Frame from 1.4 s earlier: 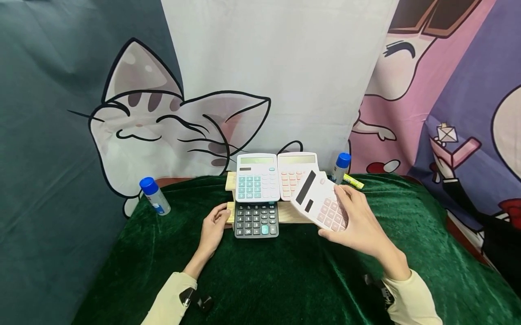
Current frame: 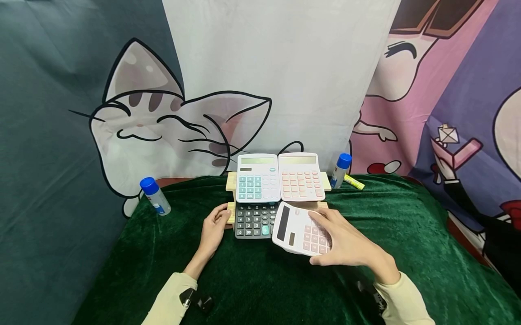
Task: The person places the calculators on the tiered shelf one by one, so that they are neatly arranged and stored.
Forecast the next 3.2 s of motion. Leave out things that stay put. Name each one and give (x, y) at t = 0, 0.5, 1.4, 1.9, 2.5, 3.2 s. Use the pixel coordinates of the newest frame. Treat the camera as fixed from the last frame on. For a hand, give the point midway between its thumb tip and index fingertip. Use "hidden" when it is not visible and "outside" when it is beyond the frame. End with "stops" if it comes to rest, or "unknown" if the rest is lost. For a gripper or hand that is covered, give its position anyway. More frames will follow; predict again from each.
pale pink calculator with a dark display: (304, 231) (308, 225) (302, 218) stops
right hand: (309, 237) (313, 230) (307, 225) (308, 227) (305, 227) (303, 224)

